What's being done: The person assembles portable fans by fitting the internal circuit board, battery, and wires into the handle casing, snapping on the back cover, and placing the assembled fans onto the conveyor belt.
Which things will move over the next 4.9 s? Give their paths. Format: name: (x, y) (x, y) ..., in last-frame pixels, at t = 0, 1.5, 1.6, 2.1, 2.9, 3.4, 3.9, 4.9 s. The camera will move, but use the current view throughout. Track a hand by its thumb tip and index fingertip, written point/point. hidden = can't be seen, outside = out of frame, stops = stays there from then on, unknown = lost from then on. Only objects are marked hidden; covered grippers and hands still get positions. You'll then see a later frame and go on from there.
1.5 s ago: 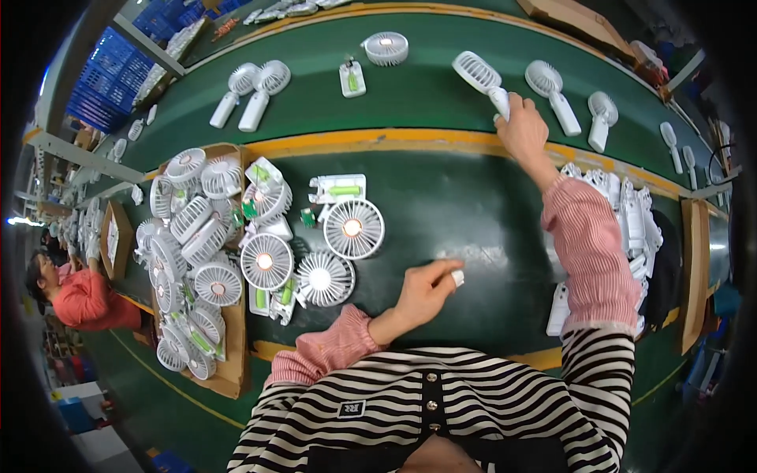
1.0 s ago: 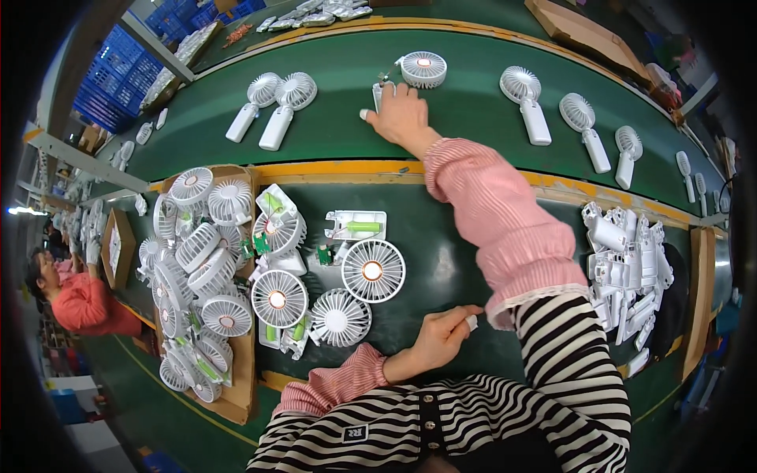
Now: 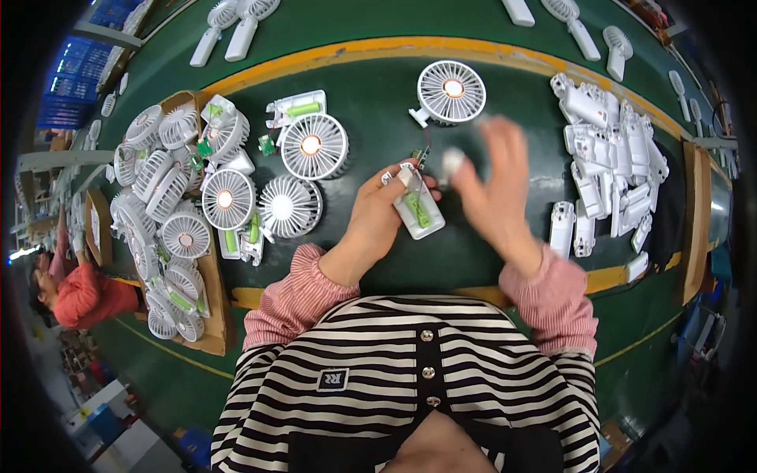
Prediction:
white fan with wired battery handle: (426, 160) (438, 188) (438, 187) (426, 177) (440, 181) (431, 162) (434, 171) (428, 173)
left hand: (407, 175)/(420, 165) (428, 206)/(438, 204) (434, 203)/(439, 202) (422, 187)/(430, 196) (425, 214)/(443, 205) (419, 172)/(440, 176) (423, 179)/(442, 186) (422, 171)/(451, 176)
right hand: (451, 160)/(482, 123) (448, 168)/(456, 129) (447, 167)/(455, 128) (461, 215)/(456, 200) (464, 226)/(463, 219) (447, 218)/(450, 214) (456, 208)/(453, 201) (465, 191)/(461, 186)

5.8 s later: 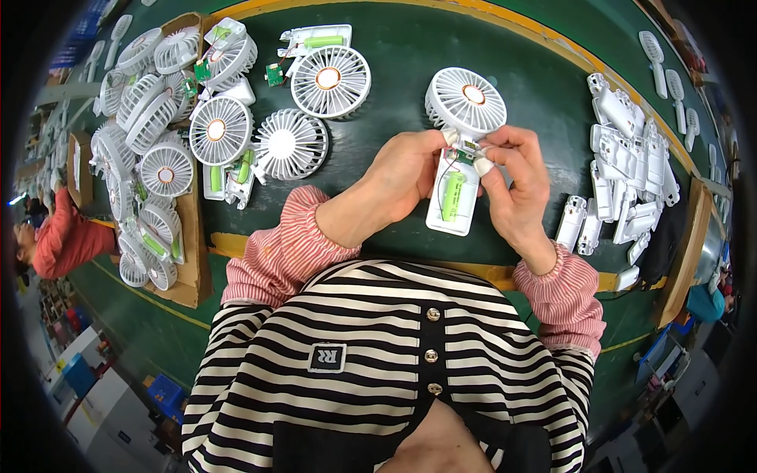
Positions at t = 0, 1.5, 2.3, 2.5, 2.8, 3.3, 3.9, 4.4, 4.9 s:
white fan with wired battery handle: (461, 130) (456, 138) (420, 93) (424, 95) (431, 92) (449, 101) (453, 108) (449, 136) (437, 127)
left hand: (448, 133)/(473, 141) (456, 155)/(464, 159) (443, 112)/(450, 103) (448, 115)/(448, 94) (455, 127)/(455, 107) (460, 130)/(466, 121) (455, 134)/(462, 130) (445, 160)/(452, 157) (440, 148)/(446, 149)
right hand: (485, 162)/(486, 156) (477, 173)/(479, 168) (449, 140)/(462, 129) (458, 143)/(472, 131) (465, 141)/(495, 109) (478, 162)/(508, 121) (465, 202)/(482, 163) (459, 228)/(453, 193) (620, 97)/(631, 101)

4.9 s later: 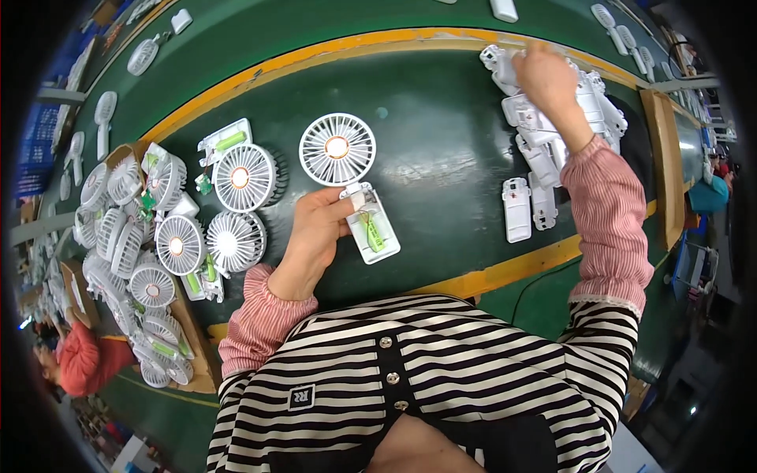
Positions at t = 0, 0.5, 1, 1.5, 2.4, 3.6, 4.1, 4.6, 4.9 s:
white fan with wired battery handle: (349, 177) (348, 181) (369, 174) (372, 170) (378, 169) (354, 167) (361, 163) (391, 54) outside
white plastic handle cover: (520, 71) (506, 87) (500, 98) (405, 215) (365, 219) (375, 217) (375, 213) (410, 83) outside
left hand: (358, 196)/(366, 193) (357, 199)/(367, 197) (367, 198)/(376, 195) (354, 185)/(371, 190) (345, 177)/(371, 186) (361, 187)/(370, 175) (372, 197)/(375, 174) (363, 182)/(366, 161) (380, 189)/(382, 176)
right hand: (520, 56)/(535, 54) (499, 97)/(512, 67) (509, 116)/(516, 86) (426, 246)/(435, 185) (383, 241)/(386, 203) (363, 221)/(364, 207) (372, 218)/(365, 200) (407, 98)/(417, 82) outside

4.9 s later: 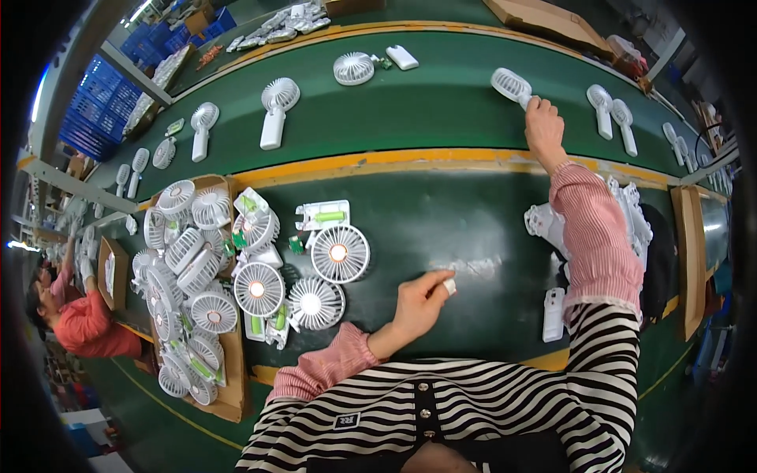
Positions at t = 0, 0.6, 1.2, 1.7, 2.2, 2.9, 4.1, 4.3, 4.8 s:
white fan with wired battery handle: (518, 92) (537, 100) stops
white fan with wired battery handle: (367, 66) (361, 60) (473, 180) (536, 243) (533, 255) (489, 277) (445, 267) (441, 270) (447, 284)
left hand: (448, 284)/(451, 274) (451, 294)/(453, 281) (446, 286)/(448, 277) (469, 282)/(487, 237) (466, 288)/(477, 258) (436, 288)/(444, 282) (426, 269)/(435, 277) (423, 267)/(436, 278) (427, 278)/(443, 284)
right hand: (529, 114)/(532, 104) (356, 82)/(368, 51) (530, 154)/(489, 141) (572, 233)/(538, 208) (583, 231)/(532, 200) (537, 236)/(517, 216) (472, 271)/(479, 250) (457, 298)/(462, 285) (441, 308)/(439, 293)

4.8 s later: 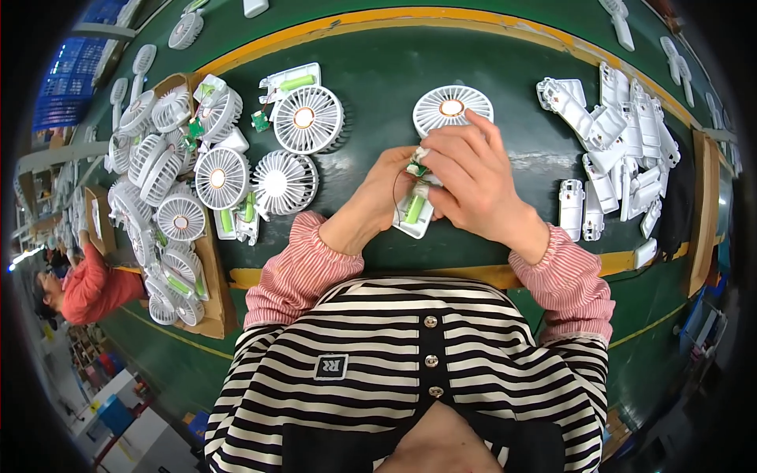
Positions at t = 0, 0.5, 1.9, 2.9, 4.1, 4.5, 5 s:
left hand: (418, 147)/(439, 156) (437, 159)/(447, 177) (422, 155)/(444, 160) (417, 140)/(443, 145) (419, 144)/(443, 148) (427, 157)/(442, 164) (436, 175)/(445, 173)
right hand: (435, 183)/(431, 160) (448, 168)/(436, 157) (445, 186)/(446, 174) (467, 165)/(461, 156) (463, 175)/(456, 164) (461, 186)/(453, 171) (455, 193)/(453, 179)

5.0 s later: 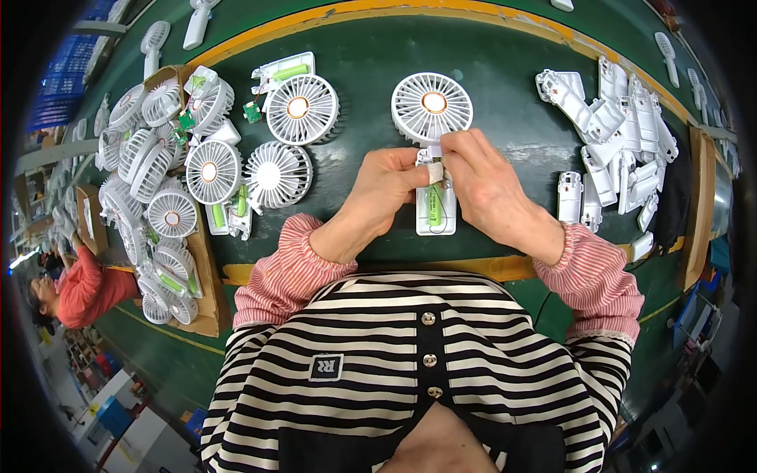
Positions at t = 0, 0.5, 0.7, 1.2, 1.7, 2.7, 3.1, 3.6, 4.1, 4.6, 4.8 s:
white fan with wired battery handle: (433, 138) (436, 141) (436, 141) (411, 122) (412, 128) (416, 132) (418, 133) (418, 133) (419, 132) (418, 132) (413, 126)
white plastic handle cover: (567, 101) (567, 101) (567, 101) (567, 101) (567, 101) (488, 161) (476, 191) (431, 178) stops
left hand: (434, 166)/(444, 164) (434, 164)/(443, 164) (435, 159)/(444, 160) (418, 145)/(428, 141) (419, 151)/(432, 145) (420, 154)/(431, 152) (422, 154)/(433, 151) (404, 132)/(429, 144) (407, 132)/(431, 145) (424, 145)/(435, 148) (420, 141)/(433, 143)
right hand: (454, 184)/(452, 170) (453, 179)/(458, 172) (456, 176)/(459, 169) (434, 229)/(424, 188) (423, 231)/(420, 186) (496, 183)/(504, 145) (478, 217)/(497, 180) (441, 202)/(451, 162) (438, 198)/(446, 162) (432, 197)/(447, 163) (437, 189)/(458, 161)

